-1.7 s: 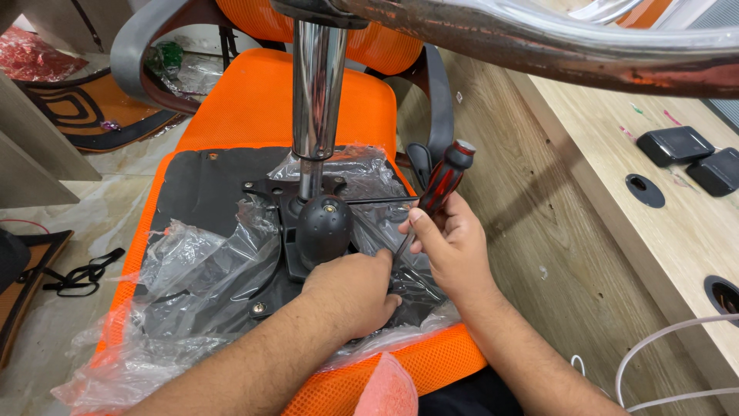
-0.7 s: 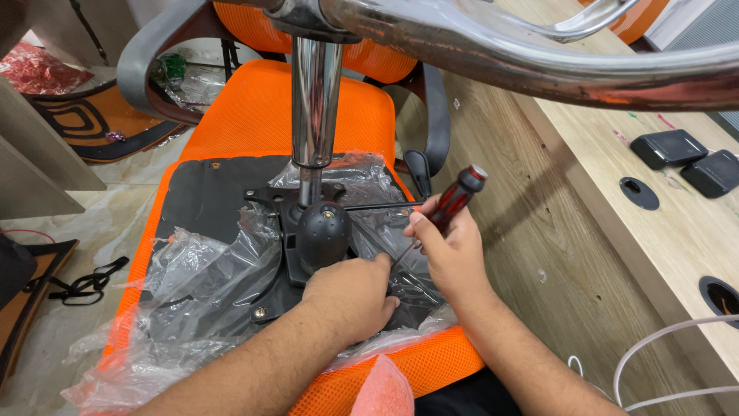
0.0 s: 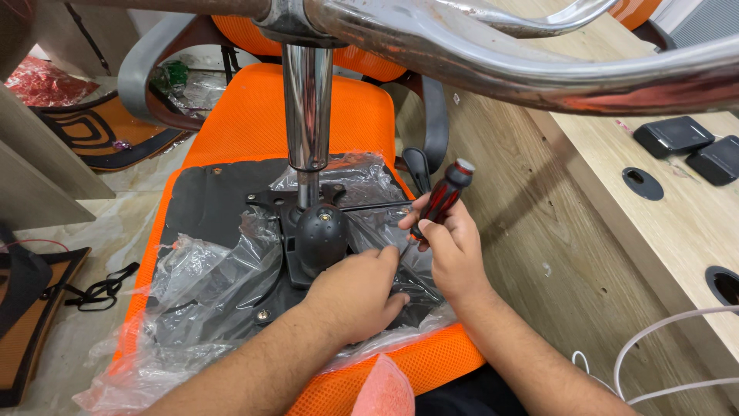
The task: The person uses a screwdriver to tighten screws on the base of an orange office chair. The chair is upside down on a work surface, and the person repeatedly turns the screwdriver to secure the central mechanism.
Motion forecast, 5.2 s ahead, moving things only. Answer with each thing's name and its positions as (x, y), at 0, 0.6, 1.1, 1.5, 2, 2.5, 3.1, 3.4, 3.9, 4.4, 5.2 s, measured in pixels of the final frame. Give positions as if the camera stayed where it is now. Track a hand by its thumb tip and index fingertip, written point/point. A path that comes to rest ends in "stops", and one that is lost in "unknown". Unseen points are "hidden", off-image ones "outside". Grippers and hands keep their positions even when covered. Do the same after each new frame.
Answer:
red and black screwdriver: (434, 210) (430, 216) (465, 219) (432, 219) (401, 203) (378, 207) (375, 206) (384, 208) (418, 204) (399, 206) (393, 204)
left hand: (404, 303)/(385, 272) (387, 230)/(371, 219) (360, 213)/(347, 215) (335, 205)/(346, 216) (331, 203)/(338, 214) (324, 194)/(328, 204) (324, 193)/(321, 202) (323, 192)/(322, 203) (317, 189)/(324, 206) stops
right hand: (427, 221)/(419, 204) (415, 225)/(414, 209) (458, 200)/(458, 202) (404, 221)/(404, 222) (377, 198)/(374, 204) (363, 233)/(366, 209) (360, 233)/(366, 214) (359, 221)/(375, 217) (418, 189)/(406, 187) (374, 208)/(374, 209) (371, 212)/(382, 199)

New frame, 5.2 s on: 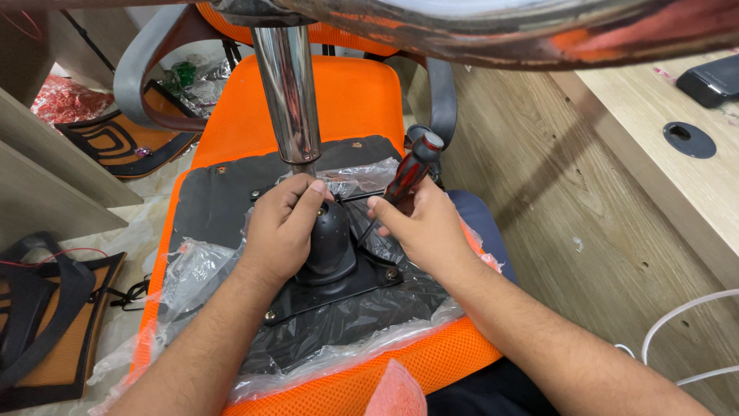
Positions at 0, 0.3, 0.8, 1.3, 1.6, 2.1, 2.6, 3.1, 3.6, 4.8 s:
right hand: (374, 202)/(386, 186) (383, 199)/(390, 188) (377, 204)/(387, 205) (377, 207)/(388, 204) (372, 206)/(382, 193) (375, 208)/(382, 193) (376, 206)/(385, 182) (372, 203)/(385, 193) stops

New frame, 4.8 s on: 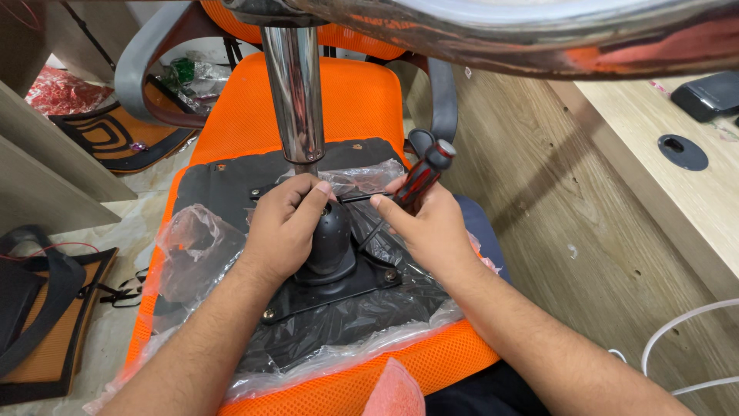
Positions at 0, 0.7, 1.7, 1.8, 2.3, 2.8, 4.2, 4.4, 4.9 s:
red and black screwdriver: (406, 194) (403, 191) (406, 191) (397, 191) (395, 196) (392, 198) (402, 194) (405, 191) (413, 195)
left hand: (324, 188)/(330, 202) (328, 188)/(331, 203) (326, 205)/(343, 208) (326, 206)/(344, 207) (326, 209)/(347, 206) (327, 206)/(346, 206) (330, 201)/(349, 205) (334, 198)/(348, 205) (336, 196)/(349, 206)
right hand: (378, 205)/(391, 196) (390, 202)/(390, 191) (382, 198)/(384, 194) (390, 203)/(382, 192) (381, 210)/(375, 193) (376, 213)/(375, 200) (379, 200)/(381, 204) (391, 201)/(385, 190) (384, 203)/(388, 200)

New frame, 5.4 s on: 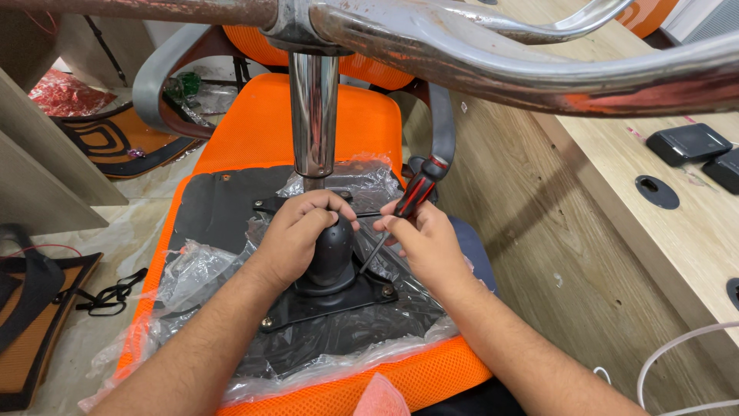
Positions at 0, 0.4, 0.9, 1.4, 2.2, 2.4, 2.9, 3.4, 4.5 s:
red and black screwdriver: (405, 208) (403, 215) (401, 205) (430, 154) (374, 136) (373, 135) (389, 139) (384, 142) (416, 155)
left hand: (331, 217)/(350, 221) (332, 218)/(350, 221) (334, 217)/(350, 220) (358, 225)/(349, 205) (348, 216)/(342, 215) (347, 213)/(341, 218) (349, 214)/(338, 215) (351, 213)/(343, 212) (352, 217)/(343, 209)
right hand: (389, 220)/(388, 211) (374, 222)/(386, 225) (389, 221)/(390, 202) (417, 162)/(422, 138) (354, 145)/(370, 128) (365, 147)/(367, 120) (377, 153)/(381, 125) (362, 154)/(380, 127) (379, 142)/(388, 133)

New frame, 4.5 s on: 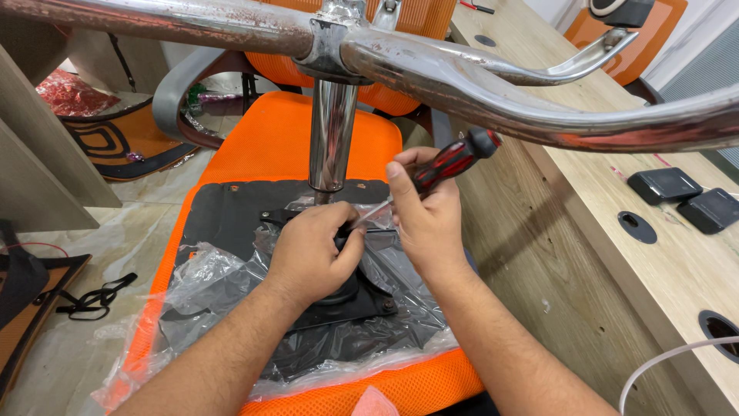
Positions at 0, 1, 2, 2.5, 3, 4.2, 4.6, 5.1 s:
red and black screwdriver: (424, 180) (419, 179) (419, 180) (402, 169) (418, 183) (416, 177) (398, 167) (414, 177)
right hand: (392, 167)/(399, 159) (384, 172)/(393, 171) (381, 179)/(397, 165) (380, 178)/(396, 154) (379, 177)/(386, 173) (384, 167)/(394, 166) (384, 181)/(389, 164) (408, 177)/(398, 167)

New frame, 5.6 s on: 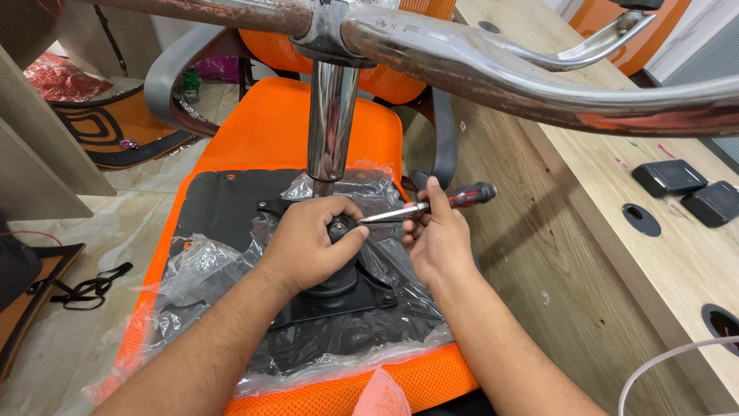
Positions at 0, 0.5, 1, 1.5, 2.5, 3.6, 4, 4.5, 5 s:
red and black screwdriver: (430, 206) (446, 201) (387, 231) (386, 256) (380, 252) (444, 211) (439, 219) (430, 219) (420, 222)
left hand: (363, 234)/(355, 226) (361, 228)/(354, 224) (360, 223)/(357, 219) (359, 224)/(353, 220) (358, 226)/(356, 221) (388, 308)/(386, 303) (383, 312)/(374, 315) (381, 304)/(374, 303) (373, 304)/(368, 298)
right hand: (435, 179)/(425, 196) (425, 194)/(428, 199) (374, 245)/(390, 230) (381, 269)/(394, 256) (365, 261)/(377, 246) (444, 214)/(441, 195) (432, 229)/(431, 210) (420, 230)/(422, 209) (406, 238)/(413, 211)

